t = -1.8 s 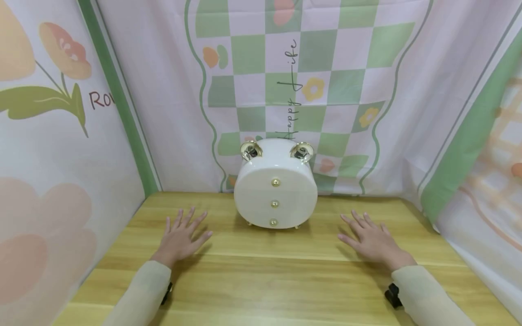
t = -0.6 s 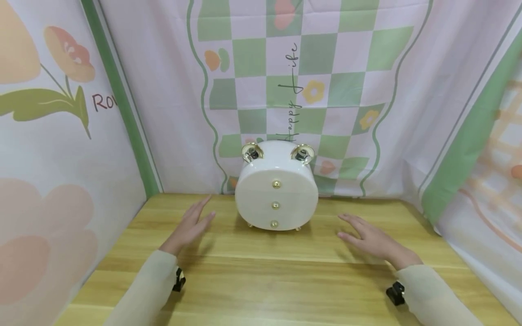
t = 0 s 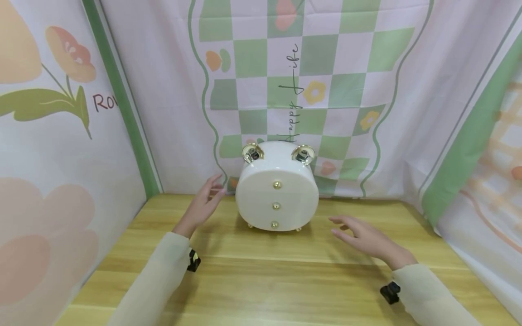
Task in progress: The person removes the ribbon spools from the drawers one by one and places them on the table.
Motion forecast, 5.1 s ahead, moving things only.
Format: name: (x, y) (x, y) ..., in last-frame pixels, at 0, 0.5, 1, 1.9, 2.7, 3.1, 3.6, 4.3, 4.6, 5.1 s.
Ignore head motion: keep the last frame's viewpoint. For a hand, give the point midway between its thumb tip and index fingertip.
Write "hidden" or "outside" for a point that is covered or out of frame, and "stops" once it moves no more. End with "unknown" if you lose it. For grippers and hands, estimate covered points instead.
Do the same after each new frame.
white arched drawer with gold knob: (277, 184) (277, 184) (277, 184) (277, 184) (277, 184) (277, 184) (276, 184) (277, 187) (278, 190) (277, 195)
left hand: (235, 180) (246, 163) (256, 155) (264, 152) stops
right hand: (341, 225) (334, 225) (324, 220) (308, 206) (291, 189) (286, 186) (286, 186) (287, 191) (287, 196) (287, 204)

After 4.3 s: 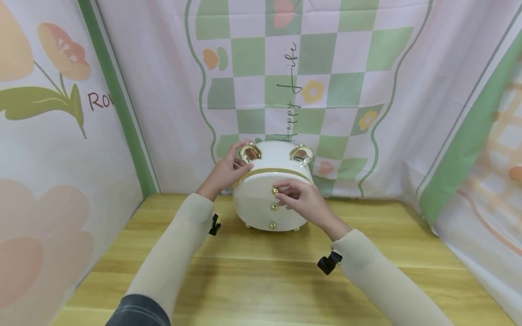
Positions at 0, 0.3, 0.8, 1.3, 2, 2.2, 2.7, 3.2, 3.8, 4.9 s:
white arched drawer with gold knob: (275, 187) (276, 190) (275, 195) (275, 201) (275, 208) stops
right hand: (285, 191) (285, 196) (285, 204) (285, 214) (286, 223) (287, 224) (292, 221) (304, 203) (298, 190) (286, 196)

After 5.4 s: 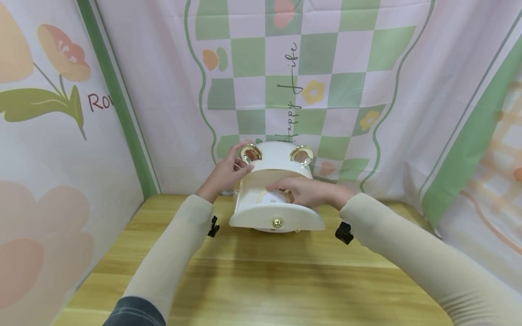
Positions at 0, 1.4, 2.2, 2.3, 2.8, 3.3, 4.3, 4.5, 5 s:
cream ribbon spool: (277, 197) (300, 193) (331, 196) (335, 197) (345, 201) (343, 217) (331, 228) stops
right hand: (285, 198) (310, 195) (341, 197) (344, 198) (355, 202) (353, 217) (341, 227) stops

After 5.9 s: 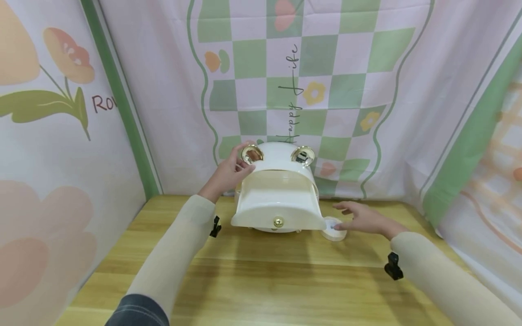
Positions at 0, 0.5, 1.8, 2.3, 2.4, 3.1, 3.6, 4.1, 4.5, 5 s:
white arched drawer with gold knob: (278, 208) (278, 208) (278, 208) (278, 208) (278, 208) (278, 209) (277, 207) (276, 201) (276, 195) (275, 188)
right hand: (344, 215) (346, 206) (324, 211) (305, 221) (301, 224) (288, 225) (287, 221) (286, 212) (285, 203) (285, 194)

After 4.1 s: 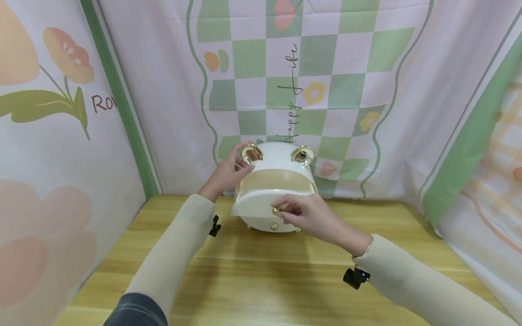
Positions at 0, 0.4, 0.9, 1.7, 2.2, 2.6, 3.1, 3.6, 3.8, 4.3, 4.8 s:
white arched drawer with gold knob: (276, 200) (275, 194) (274, 188) stops
white rectangular drawer with gold knob: (272, 218) (272, 218) (272, 218) (272, 218) (272, 218) (272, 218) (276, 206) (276, 206) (275, 207) (275, 209) (276, 214)
right hand: (286, 212) (284, 202) (284, 193) (285, 187) (287, 194) (287, 207) (284, 209) (283, 209) (283, 210) (283, 215) (283, 222)

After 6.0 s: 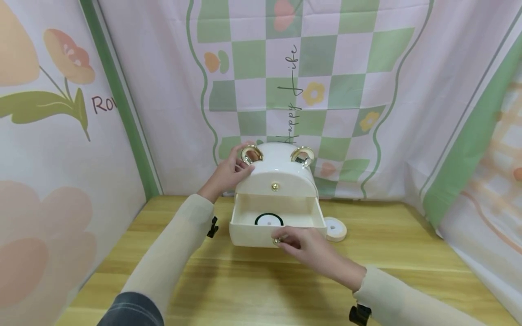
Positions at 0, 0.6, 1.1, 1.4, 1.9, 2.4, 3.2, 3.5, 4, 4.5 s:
right hand: (286, 242) (286, 248) (291, 247) (296, 237) (292, 215) (282, 218) (277, 222) (279, 226) (278, 226) (274, 226)

